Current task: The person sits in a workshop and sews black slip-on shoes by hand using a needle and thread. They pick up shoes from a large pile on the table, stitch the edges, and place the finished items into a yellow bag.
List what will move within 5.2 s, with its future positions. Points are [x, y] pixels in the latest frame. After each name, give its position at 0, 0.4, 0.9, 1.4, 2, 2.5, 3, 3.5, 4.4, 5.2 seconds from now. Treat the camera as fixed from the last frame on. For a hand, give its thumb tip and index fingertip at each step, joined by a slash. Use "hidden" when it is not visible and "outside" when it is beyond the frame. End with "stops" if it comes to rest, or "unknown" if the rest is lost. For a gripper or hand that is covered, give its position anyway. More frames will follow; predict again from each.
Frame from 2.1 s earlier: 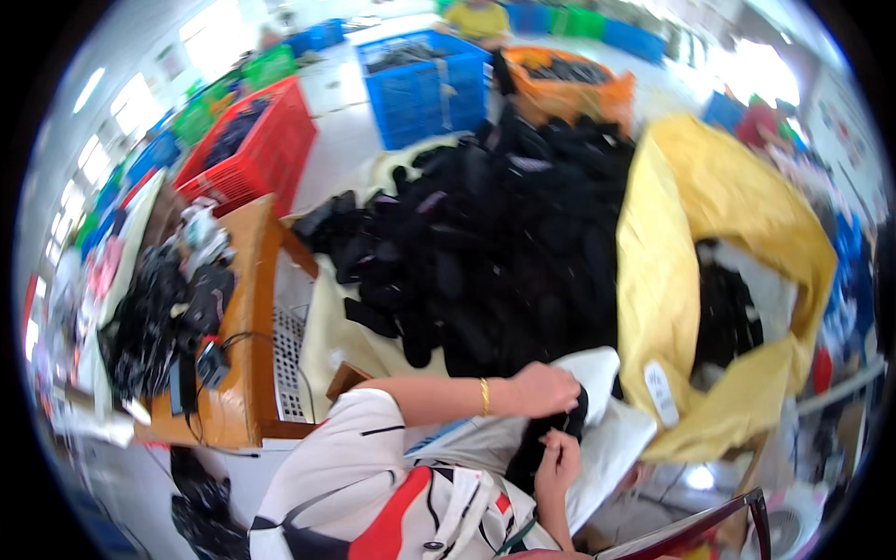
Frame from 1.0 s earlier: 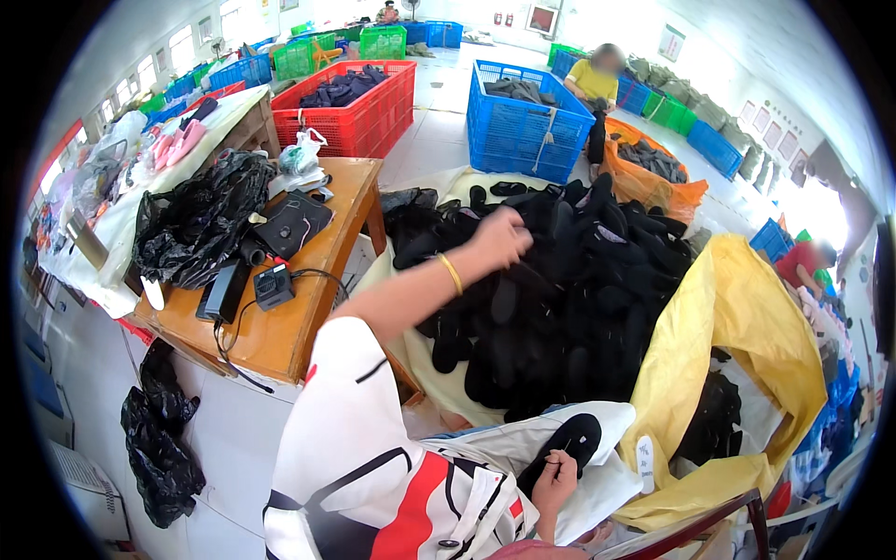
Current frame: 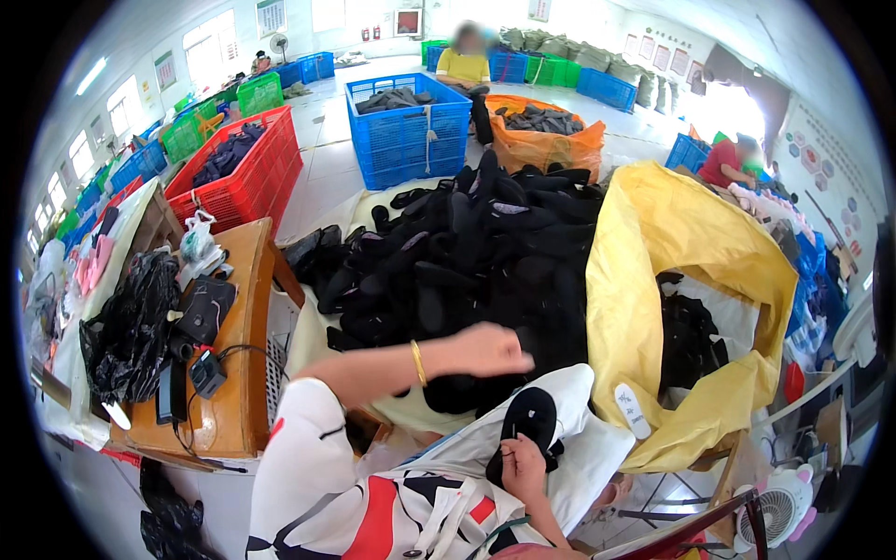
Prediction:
sewing needle with black thread: hidden hidden hidden hidden [558, 460] [539, 423] [532, 427] hidden hidden hidden
left hand: [528, 365]/[508, 361] [553, 435]/[533, 408] [545, 429]/[530, 407] [539, 412]/[529, 400] [534, 409]/[526, 410] [539, 410]/[532, 411] stops
right hand: [508, 448]/[508, 445] [500, 458]/[499, 448] [505, 459]/[503, 449] [510, 463]/[509, 448] [562, 462]/[572, 455] [540, 434]/[536, 433] [536, 435]/[534, 434] [537, 430]/[540, 431] stops

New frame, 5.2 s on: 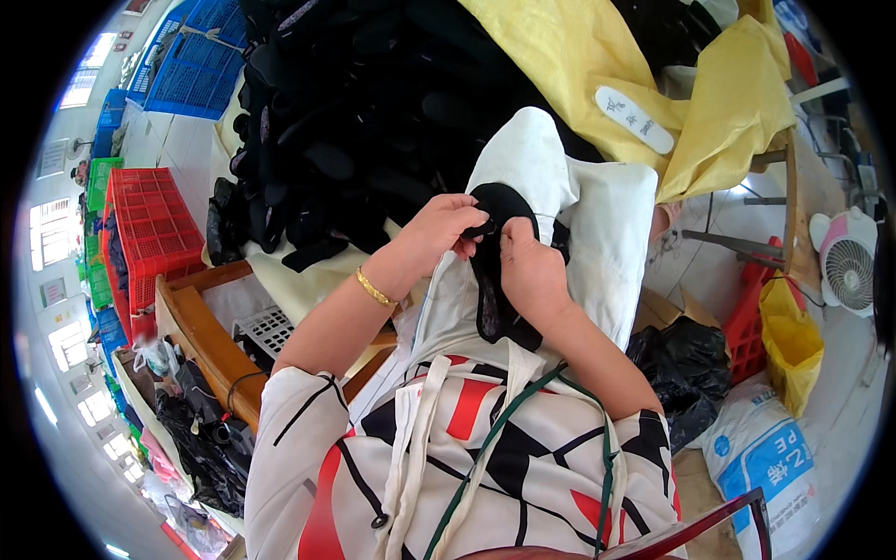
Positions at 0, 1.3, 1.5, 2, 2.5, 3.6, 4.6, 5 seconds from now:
black slip-on shoe: [491, 259] [507, 264] [509, 264] [515, 266] [501, 276] [530, 297] [523, 324] [516, 328]
sewing needle with black thread: hidden [581, 212] [565, 216] [566, 216] hidden hidden hidden [577, 324]
left hand: [488, 215]/[484, 224] [473, 209]/[457, 232] [477, 215]/[461, 233] [498, 243]/[505, 206] [497, 227]/[502, 207] [558, 281]/[560, 273] [563, 300]/[552, 291] [542, 306]/[533, 300]
right hand: [508, 237]/[513, 232] [595, 219]/[591, 214] [573, 229]/[580, 219] [576, 211]/[587, 217] [527, 204]/[518, 222] [594, 291]/[592, 304] [566, 335]/[564, 331] [582, 340]/[579, 335]

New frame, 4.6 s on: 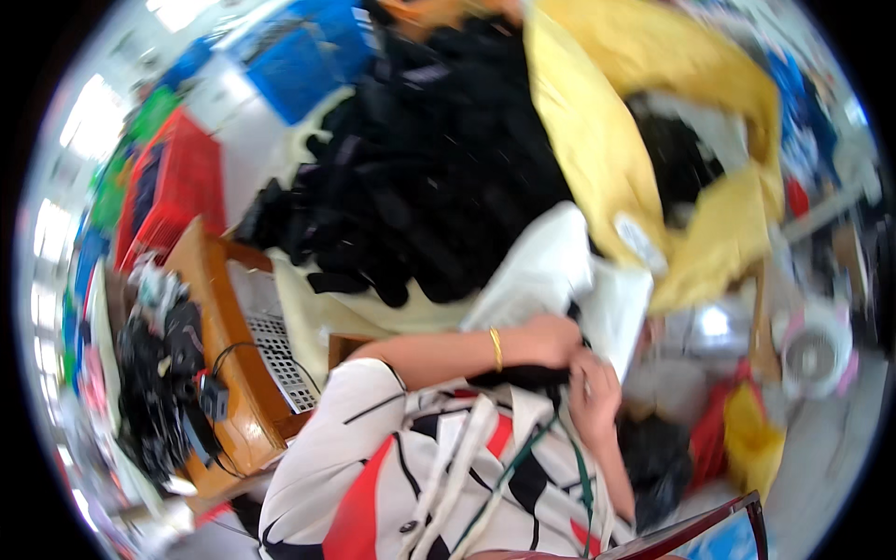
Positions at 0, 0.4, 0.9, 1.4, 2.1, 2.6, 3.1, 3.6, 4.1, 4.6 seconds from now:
black slip-on shoe: [532, 375] [530, 372] [527, 366] [536, 368] [539, 369] [539, 369] [530, 370] [535, 372] [557, 384] hidden
sewing needle with black thread: hidden [582, 371] [569, 348] [604, 358] [628, 394] [615, 383] [603, 373] [592, 364] hidden hidden
left hand: [571, 356]/[563, 350] [556, 355]/[549, 350] [563, 344]/[557, 345] [560, 341]/[554, 346] [566, 354]/[570, 331] [573, 353]/[562, 355] [567, 345]/[562, 347] [564, 351]/[560, 354] [568, 371]/[561, 367] [577, 331]/[574, 326]
right hand: [578, 368]/[578, 363] [585, 384]/[582, 380] [576, 356]/[578, 353] [602, 363]/[598, 368] [637, 387]/[635, 386] [567, 404]/[567, 402] [577, 360]/[579, 358] [610, 349]/[606, 353] [610, 370]/[611, 369] [447, 339]/[443, 333]

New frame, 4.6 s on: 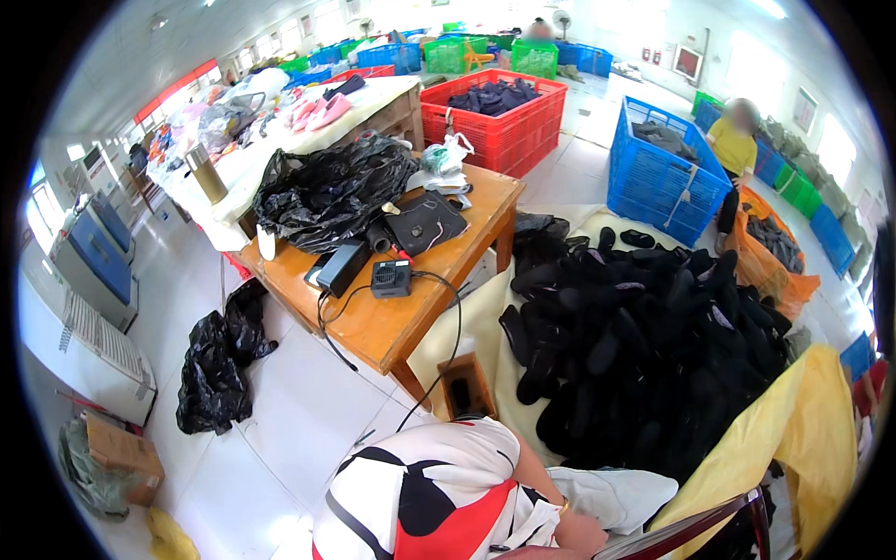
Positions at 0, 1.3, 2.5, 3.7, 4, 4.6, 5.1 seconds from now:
black slip-on shoe: hidden hidden [543, 538] [544, 541] [545, 542] [549, 548] [584, 555]
small thread snips: hidden hidden [529, 559] [568, 559] [568, 559] outside outside
left hand: [582, 552]/[584, 548] [597, 518]/[596, 515] [576, 547]/[574, 544] [580, 550]/[574, 549] [581, 551]/[575, 550] [560, 548]/[559, 543] [566, 556]/[570, 550]
right hand: [533, 463]/[535, 458] [528, 444]/[530, 440] outside outside outside outside outside

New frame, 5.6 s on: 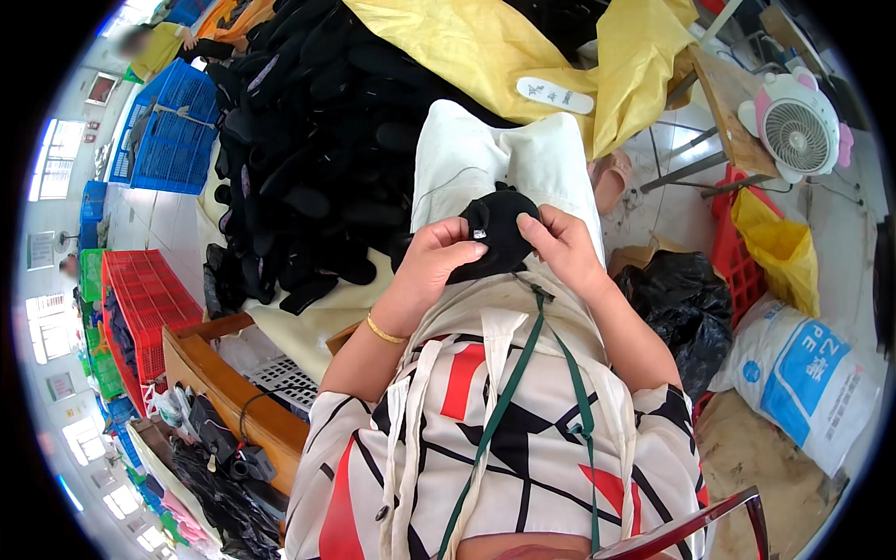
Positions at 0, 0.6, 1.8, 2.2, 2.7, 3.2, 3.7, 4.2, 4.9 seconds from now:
small black fabric bow: hidden hidden hidden [477, 178] [420, 169] [393, 175] [408, 175] [454, 184] [445, 176]
left hand: [481, 247]/[488, 243] [484, 256]/[461, 263] [438, 208]/[425, 203] [474, 197]/[473, 194] [410, 159]/[433, 168] [392, 167]/[408, 186] [405, 179]/[414, 185] [448, 198]/[432, 186] [435, 194]/[435, 189]
right hand: [521, 223]/[529, 239] [501, 245]/[502, 252] [506, 192]/[516, 185] [470, 176]/[464, 170] [441, 176]/[445, 184] [474, 125]/[485, 135] [488, 121]/[492, 130] [455, 192]/[461, 189] [457, 159]/[458, 170]

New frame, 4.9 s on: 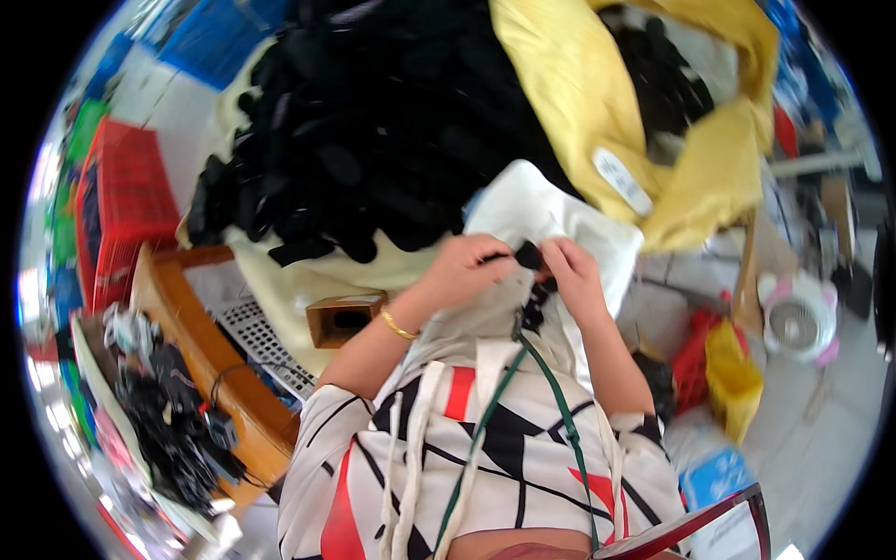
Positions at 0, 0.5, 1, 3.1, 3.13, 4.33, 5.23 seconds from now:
small black fabric bow: [526, 256] [544, 262] [550, 276] [544, 314] [544, 314] [522, 295] [535, 304]
left hand: [511, 269]/[511, 261] [530, 277]/[530, 267] [539, 278]/[538, 274] [530, 305]/[538, 294] [530, 305]/[537, 294] [526, 310]/[529, 297] [534, 311]/[536, 301]
right hand: [546, 249]/[538, 254] [550, 271]/[546, 265] [557, 273]/[560, 274] [555, 310]/[545, 310] [555, 310]/[545, 310] [541, 297]/[545, 297] [552, 297]/[558, 302]

